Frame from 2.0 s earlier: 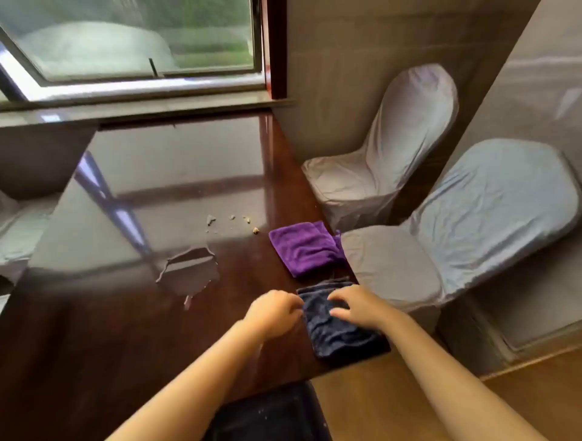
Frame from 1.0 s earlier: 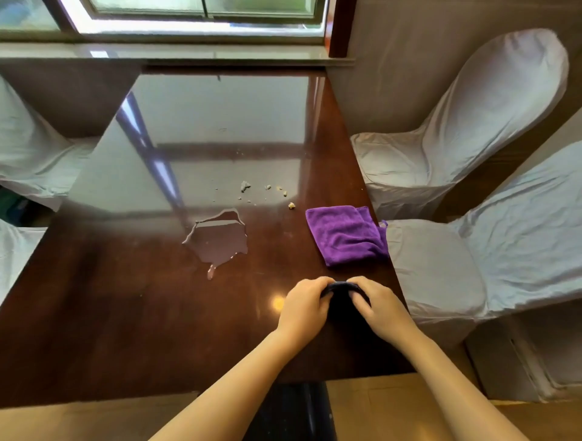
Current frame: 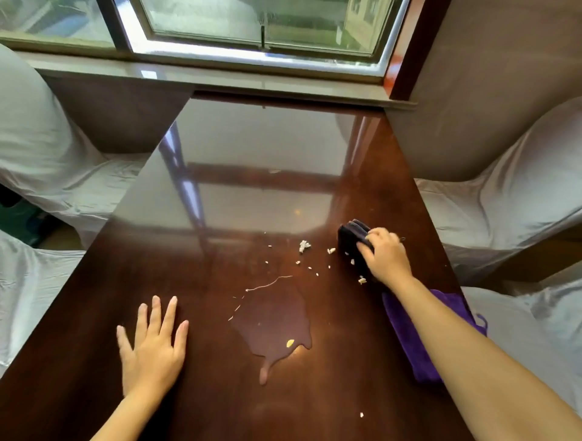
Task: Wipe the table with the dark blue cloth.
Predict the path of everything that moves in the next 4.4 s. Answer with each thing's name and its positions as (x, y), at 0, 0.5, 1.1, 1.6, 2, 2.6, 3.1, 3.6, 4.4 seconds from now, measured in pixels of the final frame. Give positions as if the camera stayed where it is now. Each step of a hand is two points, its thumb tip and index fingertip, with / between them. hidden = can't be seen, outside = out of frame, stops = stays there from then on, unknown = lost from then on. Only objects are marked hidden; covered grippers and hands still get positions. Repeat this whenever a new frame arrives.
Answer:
dark blue cloth: (355, 242) (348, 251) (304, 306) (338, 230) (302, 237) (283, 248) (271, 276) (271, 317) (278, 396)
pale food crumbs: (323, 255) (315, 260) (285, 320) (285, 313) (285, 313) (285, 313) (288, 320) (283, 357) (312, 436)
left hand: (184, 326)/(171, 299) (185, 326)/(171, 301) (184, 326)/(171, 301) (185, 323)/(170, 301) (184, 317)/(174, 309) (184, 318)/(175, 309) (185, 324)/(171, 301) (183, 323)/(170, 298) (185, 387)/(172, 355)
right hand: (360, 245)/(368, 243) (351, 248)/(345, 252) (313, 305)/(300, 309) (345, 215)/(337, 215) (277, 233)/(276, 225) (261, 240)/(265, 220) (255, 267)/(247, 248) (257, 301)/(241, 286) (256, 388)/(237, 361)

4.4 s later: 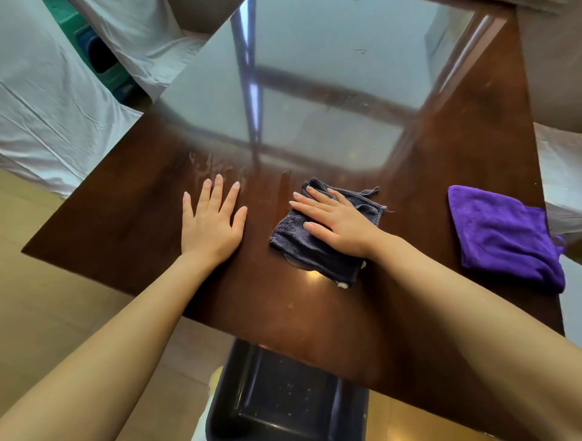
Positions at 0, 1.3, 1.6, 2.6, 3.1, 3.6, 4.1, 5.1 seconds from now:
dark blue cloth: (324, 233) (307, 335) (301, 363) (441, 252) (357, 319) (289, 427) (295, 242) (265, 437)
pale food crumbs: (344, 283) (299, 356) stops
left hand: (242, 209)/(233, 182) (245, 227)/(235, 198) (243, 227)/(235, 196) (245, 227)/(235, 198) (244, 228)/(234, 198) (243, 227)/(234, 197) stops
right hand: (305, 222)/(291, 200) (268, 363)/(262, 311) (268, 392)/(263, 336) (461, 231)/(437, 235) (345, 313)/(336, 281) (303, 405)/(277, 389) (299, 225)/(292, 221) outside/(264, 416)

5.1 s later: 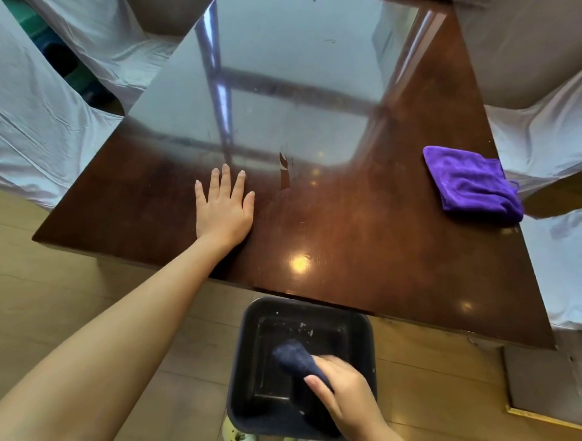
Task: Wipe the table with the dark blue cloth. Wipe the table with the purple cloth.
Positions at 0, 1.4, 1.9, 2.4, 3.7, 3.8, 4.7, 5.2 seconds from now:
dark blue cloth: (302, 371) (448, 277) (503, 253) (496, 276) stops
purple cloth: (473, 184) (473, 184) (473, 184) (473, 184) (405, 169) (392, 164) (315, 156) (343, 130)
left hand: (249, 193)/(239, 171) (485, 248)/(504, 245) (505, 244)/(520, 236) (497, 236)/(494, 220) (214, 149)/(202, 124) (208, 155)/(197, 132) stops
right hand: (302, 375)/(297, 356) (494, 284)/(488, 258) (550, 266)/(546, 246) (527, 232)/(527, 214) (372, 169)/(386, 146) (359, 164)/(372, 140) (287, 167)/(289, 140) (312, 122)/(325, 107)

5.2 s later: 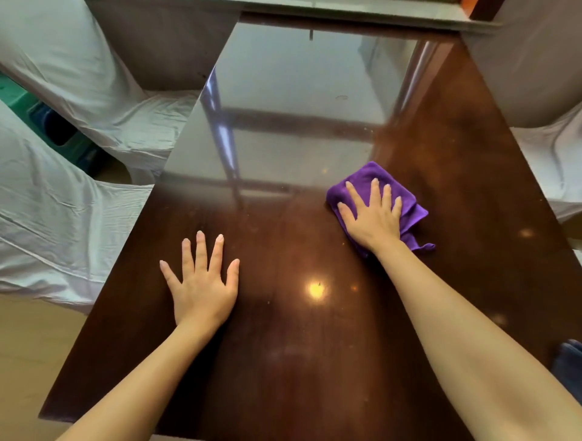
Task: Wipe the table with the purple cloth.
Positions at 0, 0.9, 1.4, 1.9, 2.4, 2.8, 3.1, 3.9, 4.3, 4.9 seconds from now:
purple cloth: (376, 207) (323, 375) (480, 378) (414, 330) (372, 322) (425, 307) (379, 275) (411, 430) (462, 427) outside
left hand: (234, 262)/(215, 235) (239, 266)/(221, 239) (255, 334)/(234, 297) (254, 333)/(232, 295) (257, 336)/(235, 295) (256, 337)/(235, 297) (257, 338)/(236, 297) outside/(407, 431) outside/(458, 422) outside
right hand: (341, 203)/(351, 182) (285, 407)/(288, 356) (436, 374)/(450, 336) (375, 333)/(379, 294) (331, 341)/(334, 301) (388, 304)/(394, 270) (339, 282)/(347, 252) outside/(374, 411) outside/(439, 411) outside

